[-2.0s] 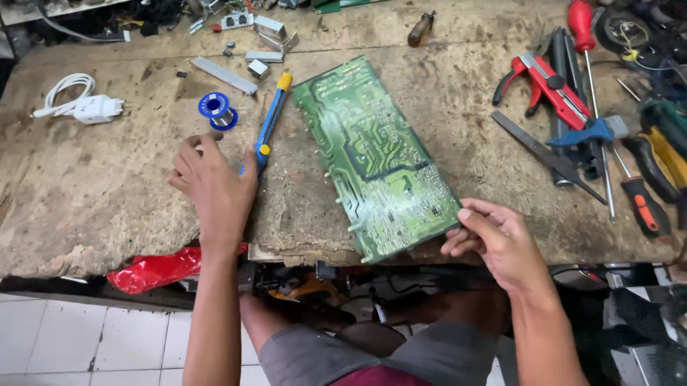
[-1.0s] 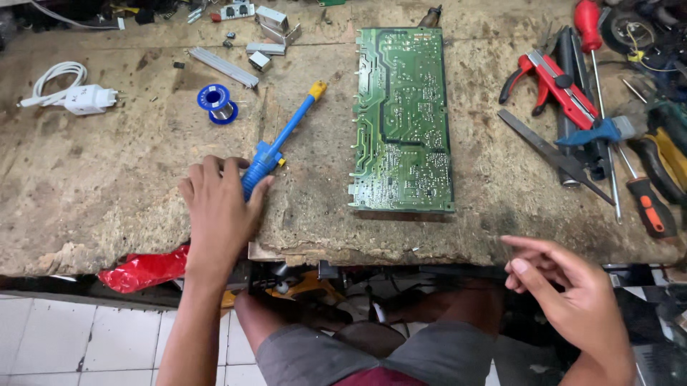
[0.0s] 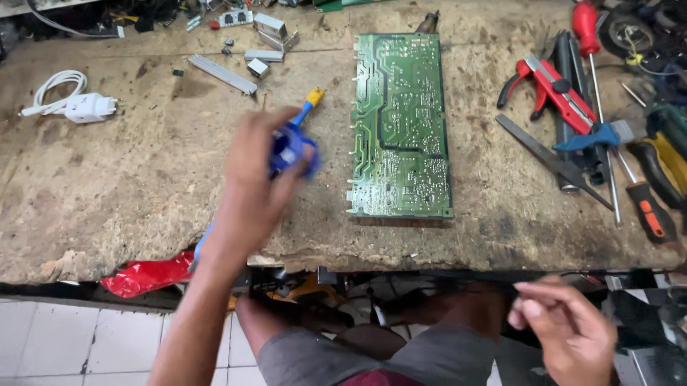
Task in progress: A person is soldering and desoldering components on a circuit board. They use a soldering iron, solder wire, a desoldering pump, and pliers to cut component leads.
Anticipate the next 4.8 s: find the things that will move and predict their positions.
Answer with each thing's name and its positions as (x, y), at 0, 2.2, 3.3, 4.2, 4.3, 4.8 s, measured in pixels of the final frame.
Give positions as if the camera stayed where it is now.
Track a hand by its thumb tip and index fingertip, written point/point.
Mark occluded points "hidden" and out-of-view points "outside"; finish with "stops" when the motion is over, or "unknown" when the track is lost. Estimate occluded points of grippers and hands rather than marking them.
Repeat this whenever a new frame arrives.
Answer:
blue solder wire spool: (292, 153) (331, 307) (414, 211) (423, 204) stops
orange-handled soldering iron: hidden hidden (497, 291) (488, 291) (490, 291) (482, 293)
left hand: (312, 154)/(296, 113) (362, 308)/(334, 291) (402, 218)/(417, 196) (400, 216)/(422, 194) (402, 215)/(422, 194) (408, 214)/(422, 194)
right hand: (528, 303)/(522, 288) outside/(680, 229) (506, 313)/(515, 322) (493, 317)/(505, 324) (494, 316)/(505, 324) (483, 317)/(494, 324)

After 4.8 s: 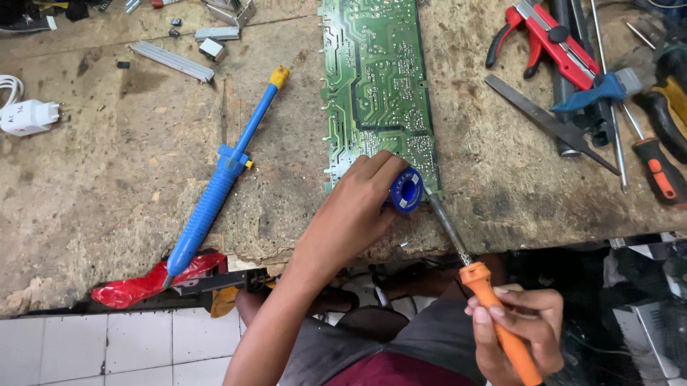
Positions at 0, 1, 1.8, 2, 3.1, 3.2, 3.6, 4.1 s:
green circuit board: (380, 89) (380, 89) (399, 97) (389, 96) (382, 95) stops
blue solder wire spool: (405, 190) (372, 198) (336, 161) (341, 177) (368, 185) (381, 172) (390, 198) (424, 300)
orange-handled soldering iron: (478, 281) (457, 287) (443, 287) (454, 286) (475, 278) (476, 279) (536, 259) (506, 256)
left hand: (390, 202)/(403, 179) (357, 213)/(377, 178) (361, 180)/(346, 144) (365, 195)/(350, 158) (394, 213)/(377, 164) (406, 200)/(390, 152) (420, 233)/(404, 178) (434, 336)/(420, 267)
right hand: (481, 307)/(492, 314) (449, 315)/(459, 319) (438, 317)/(447, 321) (448, 316)/(457, 319) (474, 306)/(487, 316) (474, 306)/(487, 317) (519, 302)/(520, 301) (460, 313)/(466, 294)

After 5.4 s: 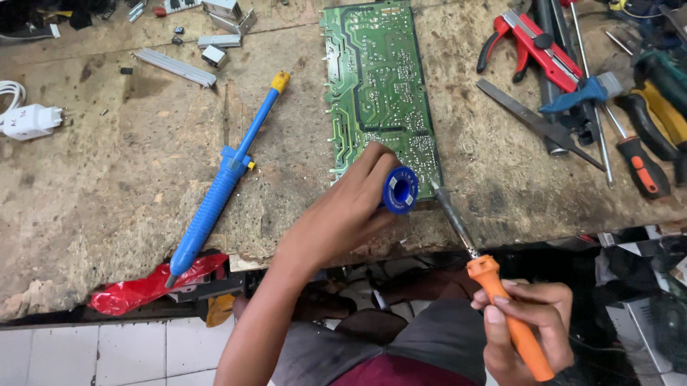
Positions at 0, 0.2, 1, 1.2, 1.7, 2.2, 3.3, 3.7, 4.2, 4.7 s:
blue solder wire spool: (399, 190) (403, 188) (399, 187) (400, 187) (392, 190) (306, 179) (289, 176) stops
left hand: (404, 205)/(395, 184) (406, 200)/(394, 185) (402, 195)/(392, 183) (401, 197)/(393, 184) (396, 203)/(387, 184) (315, 190)/(312, 165) (301, 182)/(286, 158) (301, 184)/(288, 158) (298, 190)/(287, 159) (298, 191)/(288, 160)
right hand: (495, 305)/(497, 303) (494, 301)/(497, 302) (488, 303)/(492, 301) (487, 303)/(490, 301) (484, 302)/(488, 299) (479, 305)/(486, 302) (480, 307)/(488, 307) (475, 305)/(482, 303) (477, 305)/(481, 302) (483, 302)/(490, 301)

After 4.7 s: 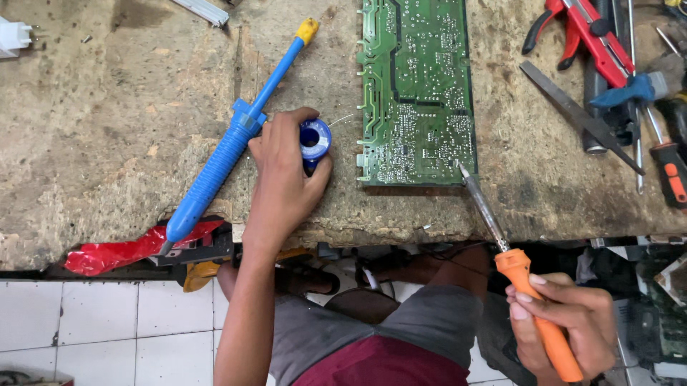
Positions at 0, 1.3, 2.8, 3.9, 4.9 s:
blue desoldering pump: (236, 136) (233, 140) (405, 319) (500, 171) (438, 30)
orange-handled soldering iron: (514, 267) (519, 263) (654, 233) hidden (526, 267)
left hand: (324, 159)/(317, 121) (272, 130)/(253, 110) (403, 298)/(394, 306) (566, 228)/(494, 200) (458, 4)/(472, 35)
right hand: (516, 298)/(524, 298) (526, 299)/(534, 297) outside/(668, 330) outside/(680, 270) (544, 307)/(550, 289)

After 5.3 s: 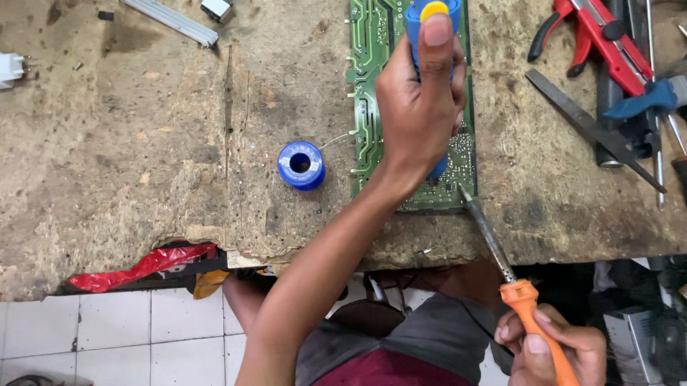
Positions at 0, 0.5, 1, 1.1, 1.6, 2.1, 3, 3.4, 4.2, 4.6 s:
blue desoldering pump: (434, 48) (423, 61) (411, 74) (409, 76) (404, 80) (398, 81) (409, 88) (422, 94) (439, 91) (428, 88)
orange-handled soldering iron: (520, 296) (514, 294) (502, 298) (505, 297) (488, 296) (487, 299) (484, 298) stops
left hand: (438, 34)/(456, 70) (430, 44)/(453, 72) (418, 50)/(446, 80) (417, 50)/(442, 85) (411, 53)/(434, 101) (404, 57)/(428, 102) (397, 56)/(431, 97) (399, 59)/(440, 95) (420, 58)/(454, 80) (431, 63)/(459, 97)
right hand: (534, 340)/(545, 323) (530, 338)/(536, 321) (509, 342)/(510, 314) (514, 344)/(517, 315) (486, 334)/(490, 309) (482, 337)/(485, 314) (481, 335)/(478, 313) stops

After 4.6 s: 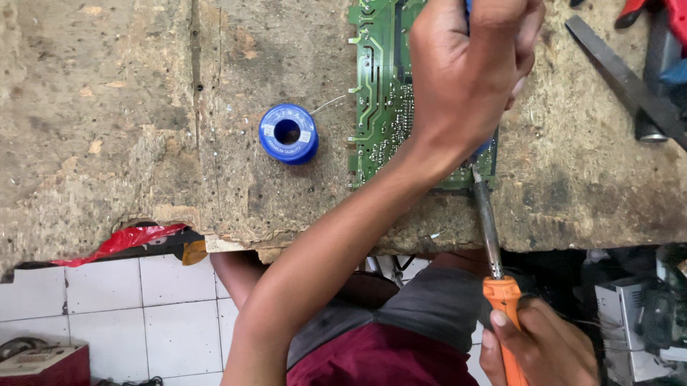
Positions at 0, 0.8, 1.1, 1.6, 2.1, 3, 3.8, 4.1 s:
blue desoldering pump: (483, 27) (490, 28) outside (485, 252) (438, 379) (636, 253) outside outside
orange-handled soldering iron: (501, 291) (502, 294) (532, 302) outside (676, 315) hidden (549, 290) (541, 293)
left hand: outside/(520, 43) outside/(527, 45) outside (427, 287)/(404, 256) (424, 347)/(400, 355) (593, 250)/(596, 214) unknown
right hand: (493, 330)/(496, 311) (495, 329)/(495, 312) (531, 353)/(537, 331) outside outside/(655, 367) unknown

